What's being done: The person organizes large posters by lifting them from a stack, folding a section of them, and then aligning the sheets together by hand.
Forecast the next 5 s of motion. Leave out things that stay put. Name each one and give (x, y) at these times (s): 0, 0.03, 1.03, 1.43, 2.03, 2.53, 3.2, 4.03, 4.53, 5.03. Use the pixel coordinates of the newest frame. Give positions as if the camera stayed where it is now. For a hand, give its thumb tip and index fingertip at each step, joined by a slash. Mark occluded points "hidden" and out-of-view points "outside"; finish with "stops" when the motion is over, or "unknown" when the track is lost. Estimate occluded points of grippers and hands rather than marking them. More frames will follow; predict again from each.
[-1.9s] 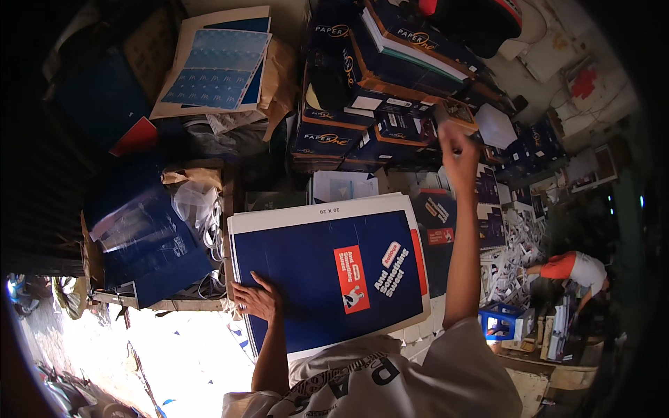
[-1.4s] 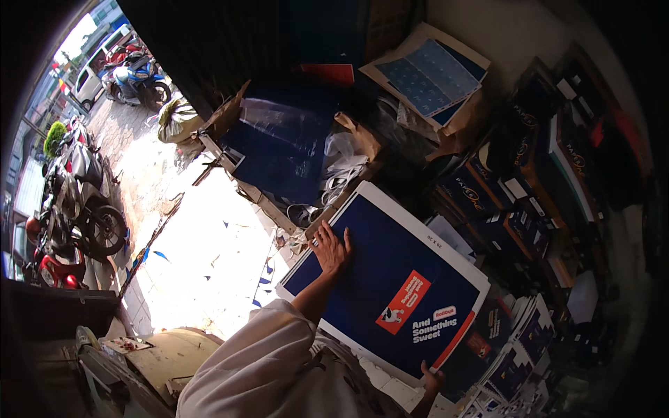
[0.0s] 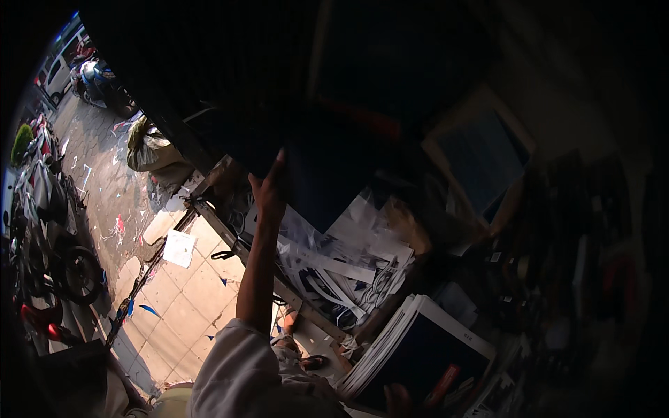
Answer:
bundle of navy printed poster sheets: (423, 361) (423, 361) (423, 361) (423, 361) (423, 361) (423, 361) (424, 358) (449, 404) (454, 409) (455, 399)
glossy dark blue sheet: (308, 172) (282, 144) (521, 276) stops
clear plastic wrap: (347, 232) (347, 232) (335, 237) (493, 87) (487, 152) stops
left hand: (276, 153)/(274, 142) (264, 136)/(266, 125) (362, 255)/(352, 257) (529, 56)/(525, 37) (396, 322)/(399, 304) (398, 332)/(391, 313) (410, 315)/(397, 304) (435, 390)/(429, 368) (445, 395)/(433, 384) (426, 409)/(421, 386)
right hand: (383, 386)/(389, 385) (380, 385)/(386, 385) (344, 397)/(350, 395) (356, 404)/(363, 403) (368, 400)/(372, 399) (434, 393)/(440, 393) (434, 397)/(454, 398) unknown

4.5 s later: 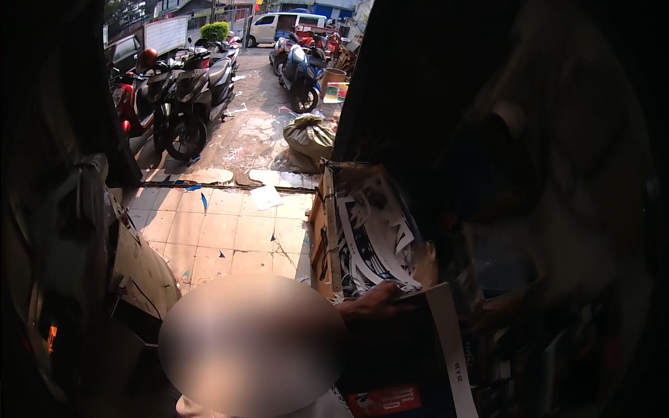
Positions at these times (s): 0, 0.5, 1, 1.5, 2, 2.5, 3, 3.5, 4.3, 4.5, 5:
bundle of navy printed poster sheets: (395, 371) (396, 380) (400, 382) (439, 397) (415, 405) (425, 411) (450, 406) (531, 391) (486, 360) (465, 371) (462, 369)
left hand: (410, 306)/(403, 302) (394, 290)/(399, 280) (406, 296)/(421, 273) (420, 289)/(417, 278) (389, 273)/(406, 255) outside (489, 412)/(507, 397) (513, 300)/(499, 288) (445, 287)/(441, 252) (434, 294)/(439, 274) (420, 275)/(426, 259)

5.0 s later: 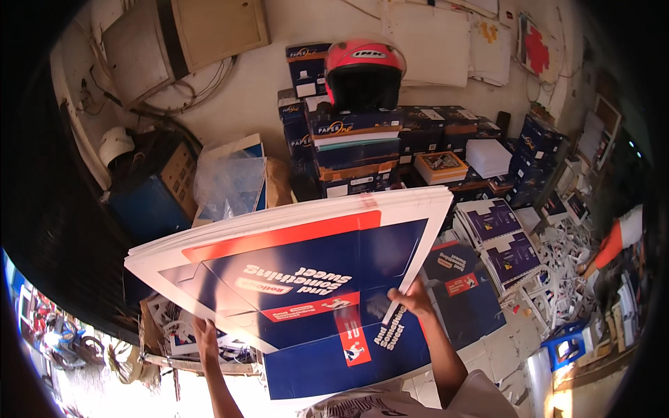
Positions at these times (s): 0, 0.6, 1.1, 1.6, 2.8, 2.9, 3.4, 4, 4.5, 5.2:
bundle of navy printed poster sheets: (303, 277) (294, 290) (299, 297) (299, 293) (319, 340) (322, 337) (313, 346) (322, 340) (325, 339) (330, 339)
left hand: (208, 321)/(199, 305) (226, 328)/(200, 306) (223, 330)/(200, 315) (203, 335)/(195, 316) (236, 312)/(221, 304) (251, 307)/(250, 302) (256, 323)/(264, 328) (236, 334)/(234, 332) (298, 322)/(286, 306) (304, 333)/(287, 311)
right hand: (387, 293)/(390, 268) (356, 254)/(343, 141) (410, 237)/(450, 160) (406, 278)/(409, 278) (311, 290)/(322, 282) (315, 292)/(326, 281) (267, 298)/(286, 302) (286, 303)/(306, 300) (280, 297)/(301, 297) (289, 304)/(299, 304)

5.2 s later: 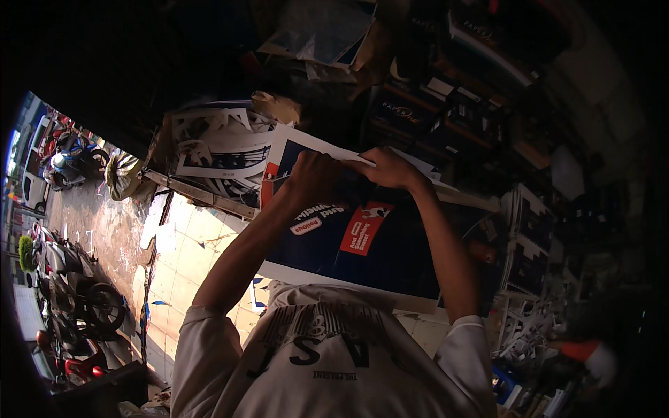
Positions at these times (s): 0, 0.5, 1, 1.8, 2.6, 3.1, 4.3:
bundle of navy printed poster sheets: (366, 225) (367, 224) (371, 225) (362, 231) (346, 236) (331, 234) (324, 247)
left hand: (342, 203)/(337, 170) (328, 189)/(331, 188) (336, 197)/(339, 197) (329, 230)/(333, 219) (334, 264)/(334, 237) (318, 261)/(324, 233) (308, 273)/(308, 266)
right hand: (347, 164)/(353, 169) (342, 158)/(361, 163) (347, 168)/(358, 163) (342, 187)/(368, 178) (372, 230)/(374, 220) (365, 237)/(366, 236) (366, 278)/(356, 266)

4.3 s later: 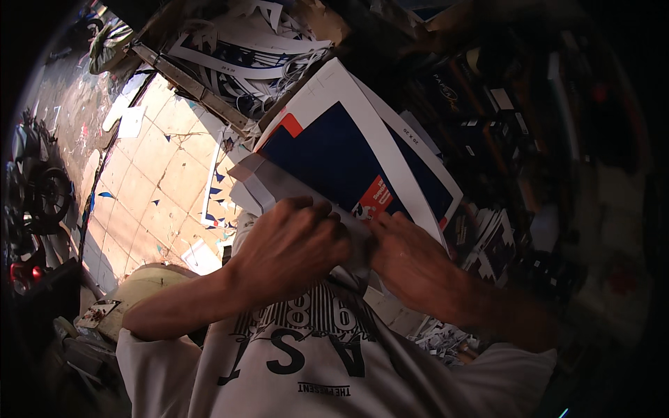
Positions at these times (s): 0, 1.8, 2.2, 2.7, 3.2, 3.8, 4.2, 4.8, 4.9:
bundle of navy printed poster sheets: (350, 219) (372, 233) (397, 242) (418, 235) (408, 230) (401, 211) (419, 214) (420, 223) (421, 225)
left hand: (325, 248)/(327, 239) (327, 257)/(333, 245) (338, 228)/(353, 222) (356, 160)/(364, 132) (444, 195)/(469, 156) (441, 165)/(430, 151) (487, 213)/(487, 195) (496, 255)/(475, 229) (497, 254)/(474, 230)
right hand: (383, 271)/(375, 253) (407, 246)/(401, 228) (465, 304)/(471, 288) (485, 222)/(477, 229) (449, 180)/(445, 190) (480, 258)/(473, 245) (476, 244)/(470, 238) (472, 261)/(475, 258) (467, 260)/(471, 255)

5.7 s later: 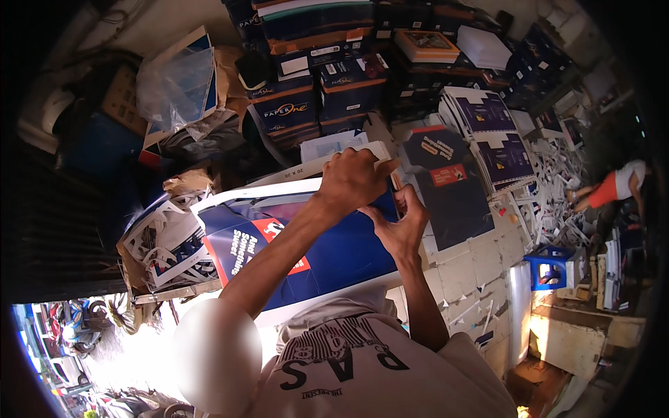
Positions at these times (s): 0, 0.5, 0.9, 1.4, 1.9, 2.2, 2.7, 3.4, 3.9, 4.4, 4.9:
bundle of navy printed poster sheets: (310, 246) (310, 242) (312, 244) (310, 241) (304, 240) (307, 240) (306, 239) (319, 232) (326, 234) (316, 233) (319, 225)
left hand: (393, 165)/(374, 167) (388, 175)/(378, 162) (389, 164)/(374, 162) (368, 147)/(350, 152) (348, 162)/(336, 169) (363, 153)/(340, 163) (361, 156)/(336, 166) (357, 150)/(327, 151) (363, 165)/(352, 168) (360, 170)/(354, 171) (365, 167)/(353, 175)
right hand: (365, 206)/(393, 205) (354, 211)/(382, 199) (357, 206)/(382, 201) (343, 204)/(370, 204) (355, 186)/(377, 180) (362, 175)/(383, 173) (365, 181)/(384, 175) (355, 173)/(371, 157) (364, 178)/(374, 168) stops

